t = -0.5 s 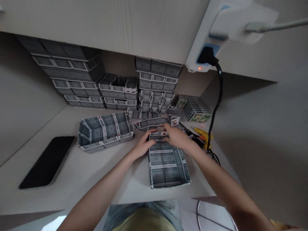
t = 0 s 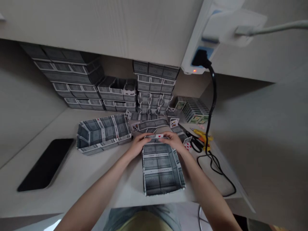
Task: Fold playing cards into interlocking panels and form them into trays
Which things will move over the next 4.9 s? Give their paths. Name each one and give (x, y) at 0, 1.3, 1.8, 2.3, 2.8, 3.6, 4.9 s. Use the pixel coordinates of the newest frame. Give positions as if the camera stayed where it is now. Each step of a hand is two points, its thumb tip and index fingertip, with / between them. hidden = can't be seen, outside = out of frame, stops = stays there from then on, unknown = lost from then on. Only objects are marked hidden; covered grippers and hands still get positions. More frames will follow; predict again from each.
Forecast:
grey playing-card tray with red-marked rim: (162, 167) (163, 170) (162, 175) (163, 175) (162, 178) stops
long grey playing-card tray: (103, 133) (103, 133) (104, 132) (96, 131) stops
left hand: (151, 139)/(155, 136) (146, 145)/(144, 148) (132, 137)/(129, 132) (115, 139)/(113, 131) (145, 134)/(150, 126) (142, 125)/(142, 122) (144, 132)/(149, 127)
right hand: (160, 141)/(160, 137) (166, 149)/(159, 133) (166, 151)/(157, 138) (164, 139)/(158, 141) (166, 136)/(156, 143) (165, 135)/(157, 142) (164, 134)/(158, 139)

